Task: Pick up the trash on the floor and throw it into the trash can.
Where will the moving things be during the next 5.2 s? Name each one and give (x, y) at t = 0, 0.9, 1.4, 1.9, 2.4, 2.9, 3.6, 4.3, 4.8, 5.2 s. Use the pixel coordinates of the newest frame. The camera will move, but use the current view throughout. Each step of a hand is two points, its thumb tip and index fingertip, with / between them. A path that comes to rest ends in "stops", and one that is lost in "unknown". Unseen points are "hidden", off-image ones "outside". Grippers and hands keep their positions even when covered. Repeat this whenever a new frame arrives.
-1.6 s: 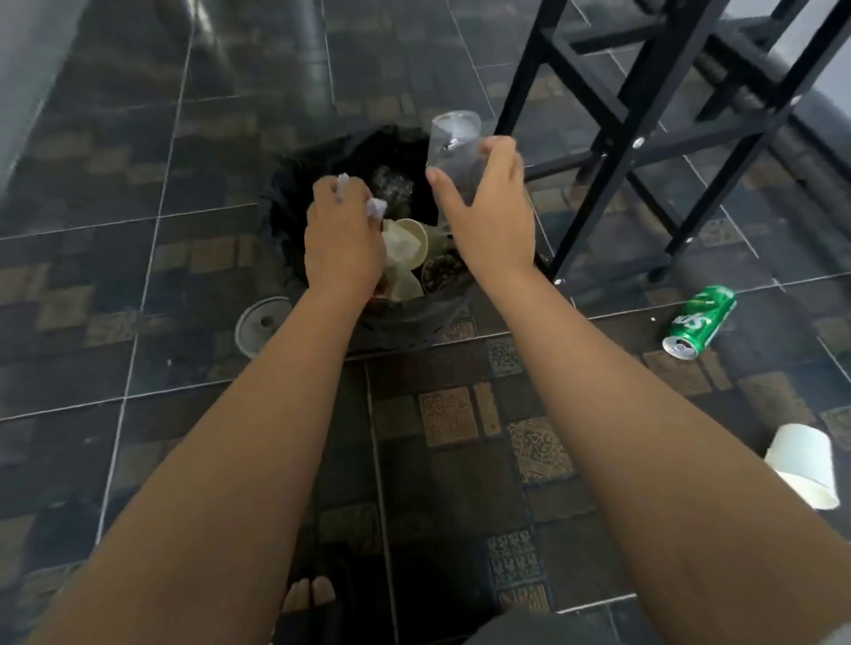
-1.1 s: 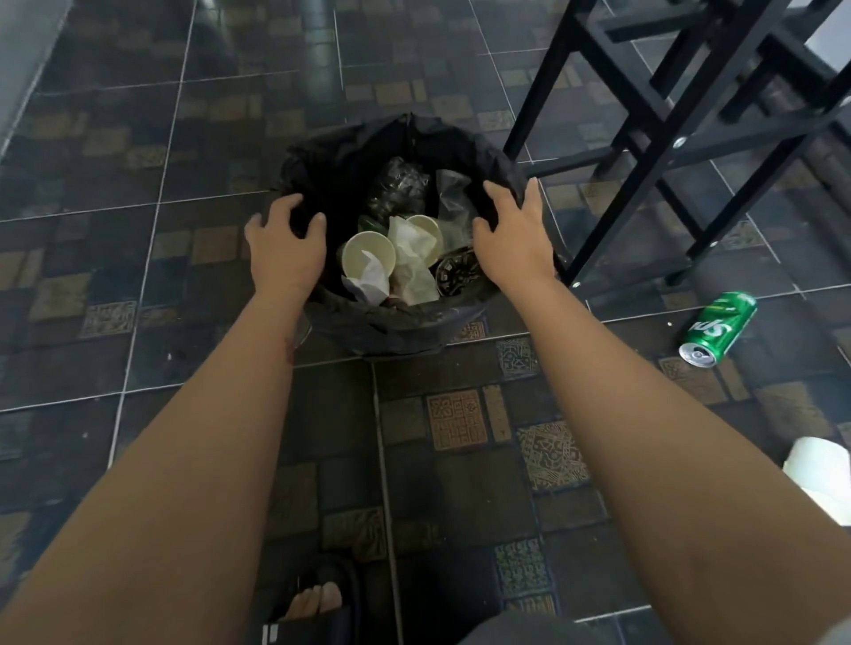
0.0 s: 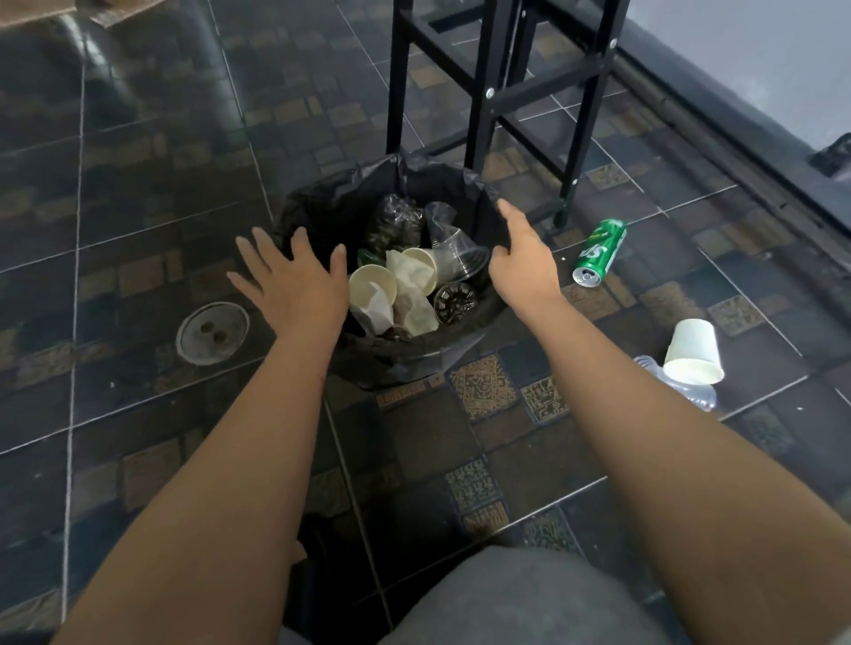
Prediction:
trash can with black liner: (396, 270) (396, 270) (396, 270) (396, 270) (396, 270) (396, 270) (396, 270) (405, 271) (526, 289) (659, 305)
ribbed clear plastic cup: (678, 386) (678, 386) (652, 385) (634, 339) (605, 172) (379, 188) (608, 239) (850, 293) stops
white paper cup: (693, 352) (693, 352) (690, 343) (721, 319) (661, 193) (451, 162) (432, 243) outside stops
left hand: (336, 246)/(296, 231) (668, 395)/(660, 346) (657, 398)/(647, 360) (628, 360)/(617, 321) (612, 214)/(569, 167) (396, 213)/(340, 192) (402, 231)/(374, 206) (321, 218)/(302, 219) (457, 205)/(442, 217) (612, 201)/(586, 213)
right hand: (504, 248)/(504, 198) (708, 375)/(743, 361) (667, 355)/(712, 344) (700, 329)/(749, 321) (636, 214)/(695, 189) (439, 190)/(478, 141) (455, 230)/(465, 233) (504, 243)/(502, 192) (648, 288)/(655, 233) (787, 337)/(812, 284)

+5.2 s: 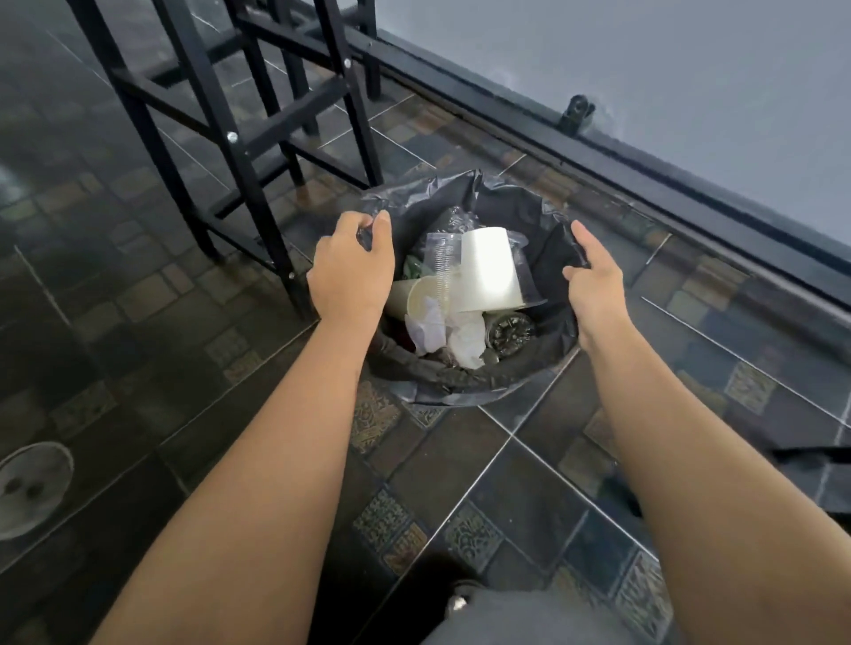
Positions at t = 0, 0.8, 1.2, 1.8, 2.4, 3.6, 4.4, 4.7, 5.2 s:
trash can with black liner: (472, 286) (629, 249) (616, 247) (611, 247) (611, 247) (611, 247) (713, 85) hidden hidden
left hand: (378, 213)/(369, 227) (575, 193)/(562, 181) (561, 208)/(550, 186) (475, 235)/(467, 223) (427, 263)/(431, 256) (563, 193)/(565, 182) outside unknown
right hand: (570, 280)/(571, 230) (741, 272)/(769, 221) (723, 269)/(759, 221) (687, 255)/(746, 250) (690, 257)/(743, 246) (712, 262)/(743, 243) outside unknown

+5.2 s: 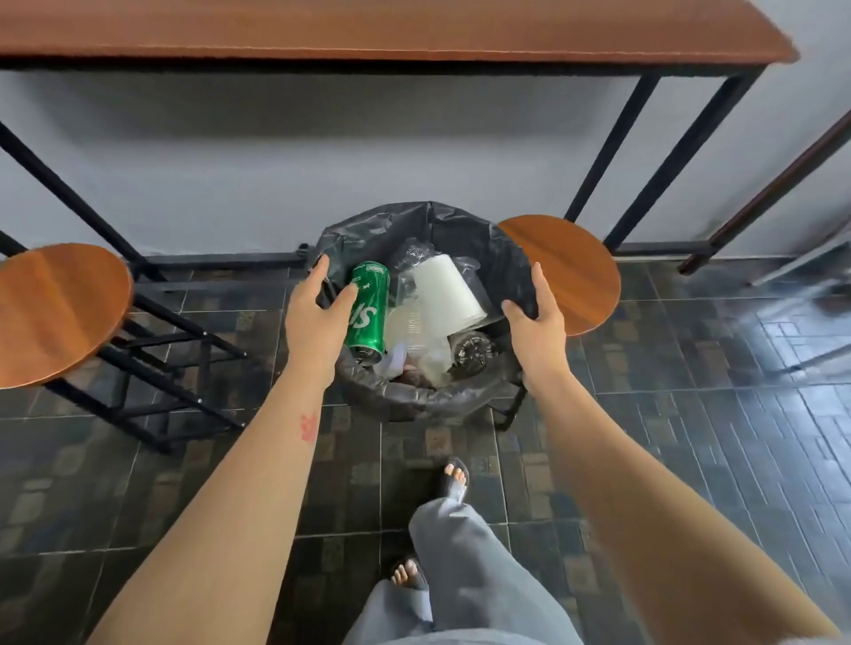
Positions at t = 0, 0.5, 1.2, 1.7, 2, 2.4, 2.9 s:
trash can with black liner: (425, 309) (682, 279) outside (784, 206) (732, 223) (661, 258) (618, 280)
left hand: (352, 281)/(326, 252) (649, 197)/(617, 158) (834, 197)/(802, 179) (769, 171)/(747, 160) (718, 200)/(699, 193) (642, 241)/(629, 242) (596, 268)/(589, 267)
right hand: (507, 301)/(535, 263) (832, 288)/outside outside outside (790, 216)/(795, 196) (703, 248)/(702, 233) (655, 268)/(655, 257)

